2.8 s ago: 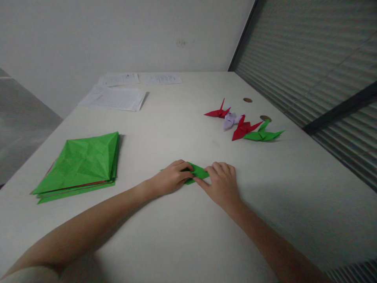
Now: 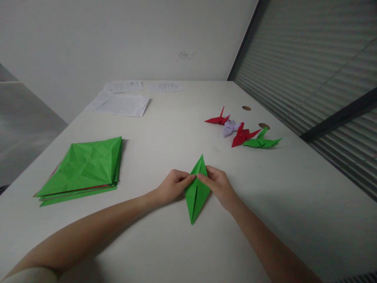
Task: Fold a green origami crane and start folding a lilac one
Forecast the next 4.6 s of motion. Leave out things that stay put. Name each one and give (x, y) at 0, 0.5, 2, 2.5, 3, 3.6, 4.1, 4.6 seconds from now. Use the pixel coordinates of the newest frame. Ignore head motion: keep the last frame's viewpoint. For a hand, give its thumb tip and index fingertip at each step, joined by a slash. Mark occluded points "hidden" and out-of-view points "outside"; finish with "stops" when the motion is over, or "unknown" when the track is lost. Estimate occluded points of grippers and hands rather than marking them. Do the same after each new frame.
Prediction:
partly folded green origami crane: (197, 188) (200, 197) (194, 169) (203, 168) (194, 176) (195, 181) (196, 185) (196, 185)
left hand: (198, 175)/(194, 191) (201, 184)/(193, 199) (192, 169)/(193, 177) (199, 197)/(207, 172) (192, 172)/(188, 152) (195, 191)/(200, 176) (187, 188)/(192, 185) (189, 195)/(203, 183)
right hand: (196, 175)/(196, 176) (196, 178)/(203, 184) (207, 165)/(214, 163) (199, 174)/(200, 171) (198, 174)/(199, 163) (199, 185)/(193, 178) (205, 196)/(203, 188) (206, 197)/(204, 193)

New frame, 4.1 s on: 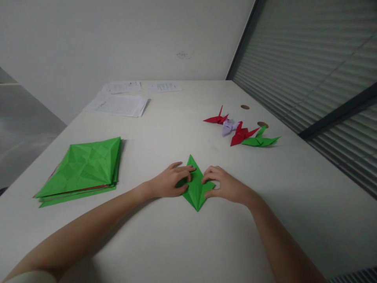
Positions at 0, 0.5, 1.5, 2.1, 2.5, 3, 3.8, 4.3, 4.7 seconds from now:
partly folded green origami crane: (195, 184) (195, 184) (192, 179) (192, 177) (193, 180) (194, 181) (189, 183) (193, 191) (192, 181)
left hand: (186, 187)/(191, 184) (188, 194)/(202, 182) (192, 205)/(200, 173) (188, 180)/(197, 171) (183, 183)/(192, 173) (189, 175)/(189, 177) (185, 175)/(190, 166) (186, 180)/(190, 181) (185, 180)/(189, 168)
right hand: (204, 195)/(202, 187) (205, 196)/(203, 192) (201, 186)/(201, 189) (201, 179)/(200, 177) (205, 181)/(194, 176) (199, 173)/(199, 176) (198, 175)/(195, 169) (200, 178)/(200, 176) (203, 173)/(208, 176)

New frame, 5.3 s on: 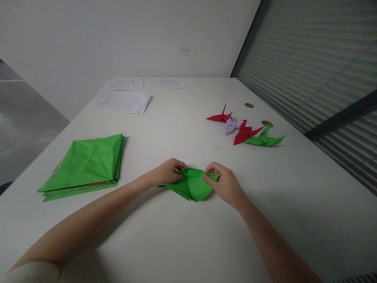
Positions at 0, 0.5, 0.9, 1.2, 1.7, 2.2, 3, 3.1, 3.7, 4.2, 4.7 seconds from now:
partly folded green origami crane: (191, 185) (188, 186) (190, 181) (189, 185) (190, 181) (192, 181) (192, 182) (192, 182) (197, 178) (200, 173) (206, 177)
left hand: (184, 176)/(190, 176) (187, 175)/(186, 177) (187, 174)/(191, 173) (185, 173)/(186, 177) (194, 167)/(195, 171) (193, 168)/(192, 173) (193, 185)/(196, 174) (197, 176)/(198, 174) (194, 179)/(199, 163) (199, 179)/(203, 162) (201, 188)/(213, 164)
right hand: (203, 174)/(206, 176) (200, 176)/(203, 179) (202, 173)/(206, 175) (203, 175)/(203, 177) (202, 171)/(200, 175) (204, 168)/(205, 168) (201, 173)/(201, 170) (203, 171)/(201, 170) (206, 171)/(207, 170) (207, 172)/(207, 165) (207, 176)/(210, 171)

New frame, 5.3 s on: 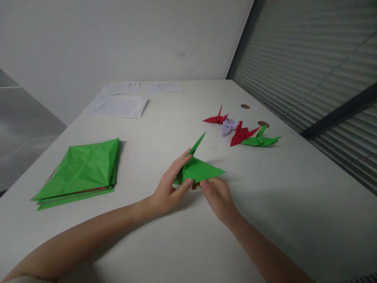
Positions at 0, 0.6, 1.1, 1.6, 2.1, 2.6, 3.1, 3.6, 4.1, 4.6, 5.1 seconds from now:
partly folded green origami crane: (196, 169) (199, 179) (197, 178) (200, 176) (200, 177) (197, 176) (200, 183) (198, 183) (199, 188) stops
left hand: (191, 181)/(191, 156) (193, 183)/(199, 169) (194, 183)/(197, 163) (192, 184)/(199, 165) (193, 181)/(199, 165) (188, 169)/(193, 163) (193, 173)/(198, 170) (190, 173)/(196, 169) (192, 174)/(199, 171) (194, 175)/(200, 173) (194, 175)/(200, 175)
right hand: (200, 179)/(193, 186) (195, 177)/(193, 185) (197, 173)/(196, 181) (194, 182)/(190, 181) (195, 179)/(191, 183) (213, 167)/(220, 159) (216, 165)/(214, 164) (210, 175)/(211, 166) (218, 176)/(219, 169) (222, 169)/(220, 167) (223, 168)/(223, 167)

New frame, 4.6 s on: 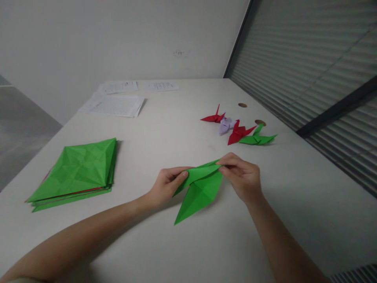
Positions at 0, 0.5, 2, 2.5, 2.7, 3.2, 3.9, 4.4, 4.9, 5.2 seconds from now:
partly folded green origami crane: (198, 187) (199, 188) (195, 210) (195, 208) (194, 211) (193, 208) (194, 202) (187, 200) (187, 205) (187, 206)
left hand: (191, 173)/(197, 171) (191, 173)/(197, 173) (200, 183)/(196, 182) (198, 182)/(196, 181) (198, 180)/(195, 182) (197, 180)/(192, 183) (194, 175)/(194, 171) (194, 172)/(191, 177) (194, 173)/(192, 177) (195, 175)/(192, 177)
right hand: (219, 167)/(217, 165) (220, 166)/(220, 166) (200, 173)/(202, 177) (198, 172)/(199, 175) (197, 172)/(199, 175) (197, 172)/(200, 173) (195, 173)/(198, 177) (196, 171)/(196, 175) (194, 175)/(196, 180) (193, 175)/(195, 181)

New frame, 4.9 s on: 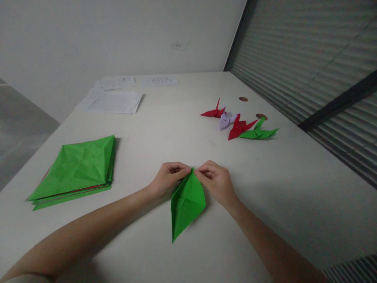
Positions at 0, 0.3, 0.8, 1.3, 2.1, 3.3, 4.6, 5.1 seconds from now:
partly folded green origami crane: (187, 201) (188, 202) (188, 203) (187, 204) (193, 190) (195, 193) (193, 190) (193, 189)
left hand: (194, 169)/(192, 173) (195, 171)/(192, 173) (195, 170)/(192, 174) (194, 170)/(190, 173) (193, 172)/(191, 176) (195, 176)/(190, 186) (196, 173)/(199, 177) (194, 171)/(197, 181)
right hand: (194, 171)/(196, 176) (193, 171)/(196, 177) (193, 173)/(195, 178) (193, 174)/(195, 179) (204, 164)/(203, 168) (199, 167)/(204, 174) (202, 163)/(207, 157) (201, 164)/(204, 164)

